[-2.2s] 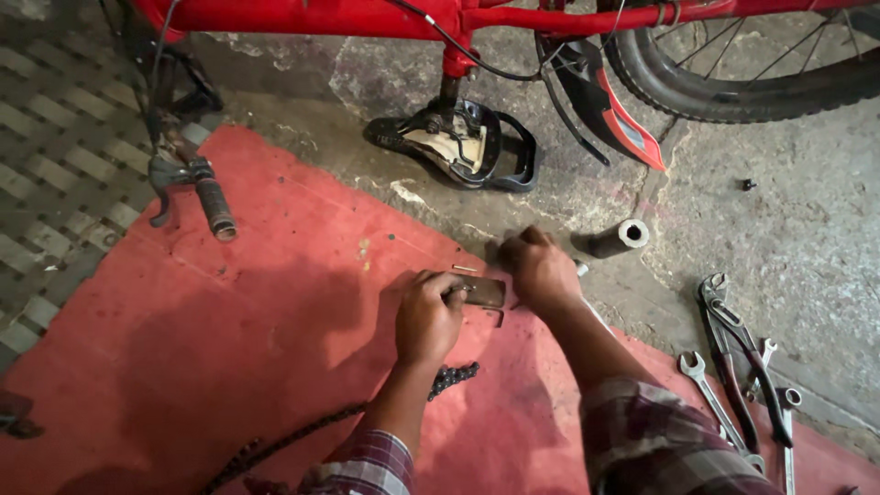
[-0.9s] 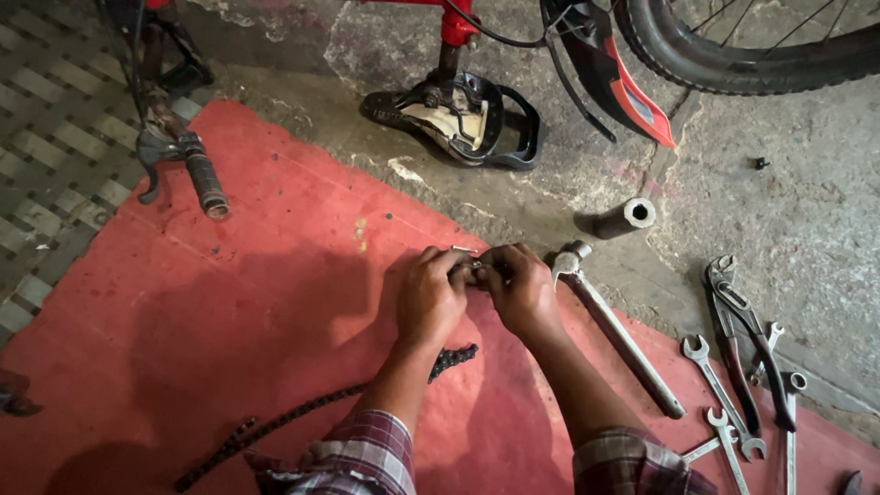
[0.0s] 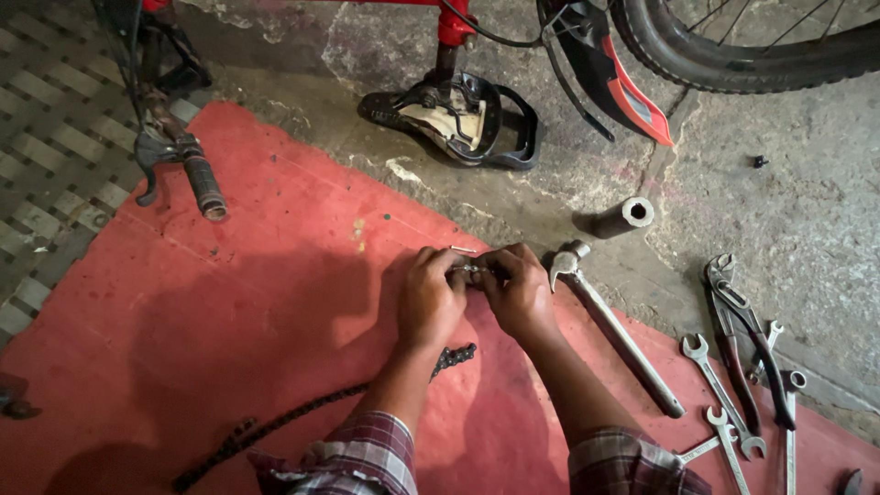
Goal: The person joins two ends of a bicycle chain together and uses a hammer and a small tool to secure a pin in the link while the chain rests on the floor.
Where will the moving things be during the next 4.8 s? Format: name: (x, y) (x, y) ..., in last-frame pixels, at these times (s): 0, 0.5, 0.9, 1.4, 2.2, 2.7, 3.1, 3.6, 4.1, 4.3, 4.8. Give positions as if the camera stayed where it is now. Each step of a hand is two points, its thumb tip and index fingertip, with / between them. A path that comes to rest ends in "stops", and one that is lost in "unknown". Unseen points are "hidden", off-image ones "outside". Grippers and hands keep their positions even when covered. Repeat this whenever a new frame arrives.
steel claw hammer: (615, 331) (617, 327) (618, 336) (618, 336) (613, 327) (551, 308) (512, 309) (594, 284) (621, 327) stops
small steel nut: (474, 269) (476, 280) (476, 280) (472, 272) (543, 283) (543, 283) (543, 283) (543, 283) hidden hidden hidden
small steel nut: hidden (512, 249) (512, 249) (512, 249) (512, 249) (512, 249) (512, 249) (512, 249) (491, 262) stops
left hand: (459, 269)/(465, 258) (459, 271)/(459, 264) (457, 283)/(466, 256) (453, 279)/(464, 258) (458, 267)/(456, 264) (459, 270)/(461, 261) (454, 269)/(463, 257) (458, 276)/(459, 266) (450, 274)/(451, 266) (443, 266)/(445, 256) (467, 263)/(469, 256)
right hand: (484, 272)/(482, 259) (584, 270)/(603, 262) (486, 280)/(478, 252) (483, 276)/(483, 263) (584, 287)/(605, 275) (523, 287)/(530, 292) (503, 300)/(507, 283) (574, 272)/(588, 249) (514, 247)/(513, 239) (490, 271)/(485, 260) (506, 263)/(504, 253)

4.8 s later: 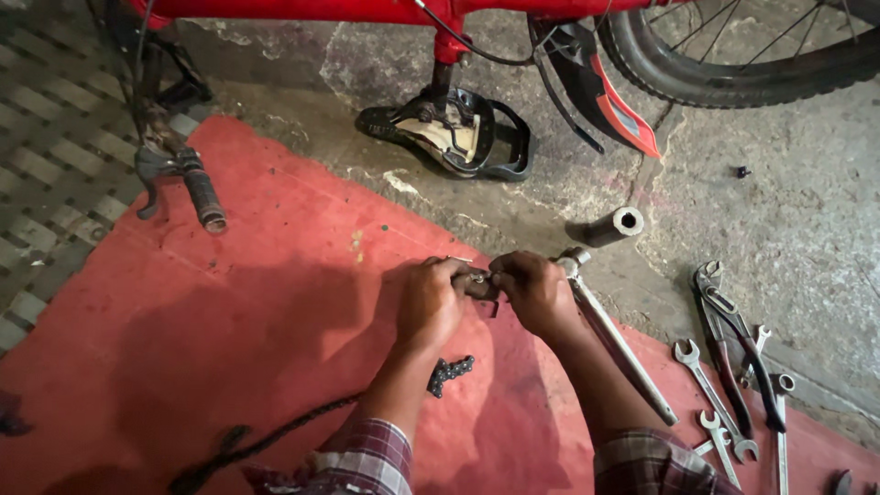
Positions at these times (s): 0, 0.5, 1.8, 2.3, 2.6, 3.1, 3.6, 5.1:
steel claw hammer: (612, 338) (589, 299) (528, 314) (536, 283) (526, 300) (533, 283) (541, 280) (551, 270)
right hand: (500, 276)/(498, 266) (573, 278)/(581, 268) (513, 305)/(516, 284) (520, 289)/(526, 265) (519, 309)/(521, 279) (528, 287)/(533, 269) (539, 285)/(551, 258) (548, 281)/(560, 260)

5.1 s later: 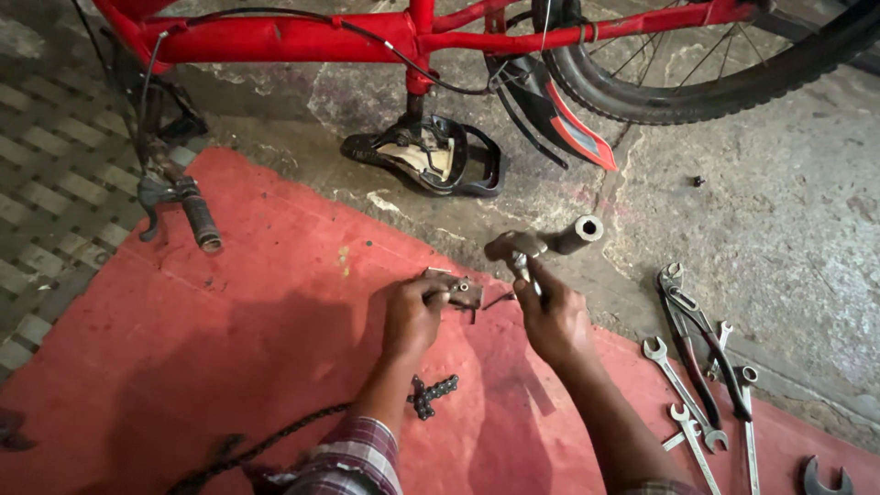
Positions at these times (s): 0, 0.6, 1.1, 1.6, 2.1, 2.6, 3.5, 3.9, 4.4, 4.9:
bicycle chain: (334, 410) (427, 264) (328, 305) (453, 232) (373, 399) (421, 394) (429, 415) (418, 416) (420, 408) (420, 403)
steel claw hammer: (528, 278) (552, 316) (551, 309) (540, 308) (558, 352) (558, 352) (558, 352) (524, 314) (492, 307) (496, 304)
left hand: (445, 295)/(450, 283) (424, 215)/(432, 204) (454, 273)/(450, 270) (443, 223)/(437, 250) (462, 286)/(460, 275) (431, 285)/(438, 280) (430, 291)/(438, 280) (435, 289)/(434, 287) (429, 296)/(435, 282) (426, 286)/(431, 280)
right hand: (521, 284)/(532, 266) (554, 324)/(564, 314) (548, 311)/(555, 304) (532, 298)/(541, 282) (465, 294)/(470, 298) (470, 287)/(468, 278) (469, 289)/(468, 281) (518, 311)/(525, 303) (485, 309)/(487, 312) (486, 311)/(487, 311)

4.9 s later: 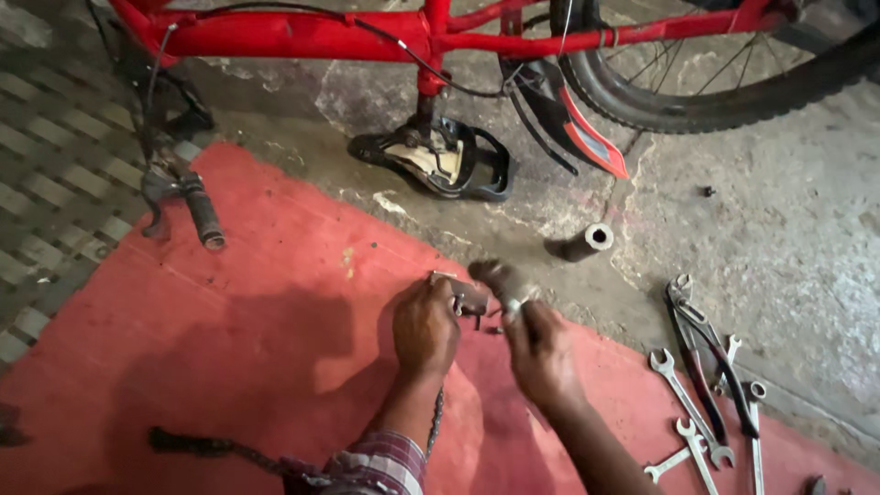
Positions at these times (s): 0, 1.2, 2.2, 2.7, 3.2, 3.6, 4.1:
steel claw hammer: (518, 313) (554, 354) (549, 301) (505, 333) (509, 331) (521, 304) (559, 314)
right hand: (510, 321)/(509, 321) (468, 306)/(472, 294) (535, 307)/(548, 294) (471, 310)/(471, 301) (471, 302)/(475, 289) (503, 302)/(507, 289) (547, 313)/(559, 305)

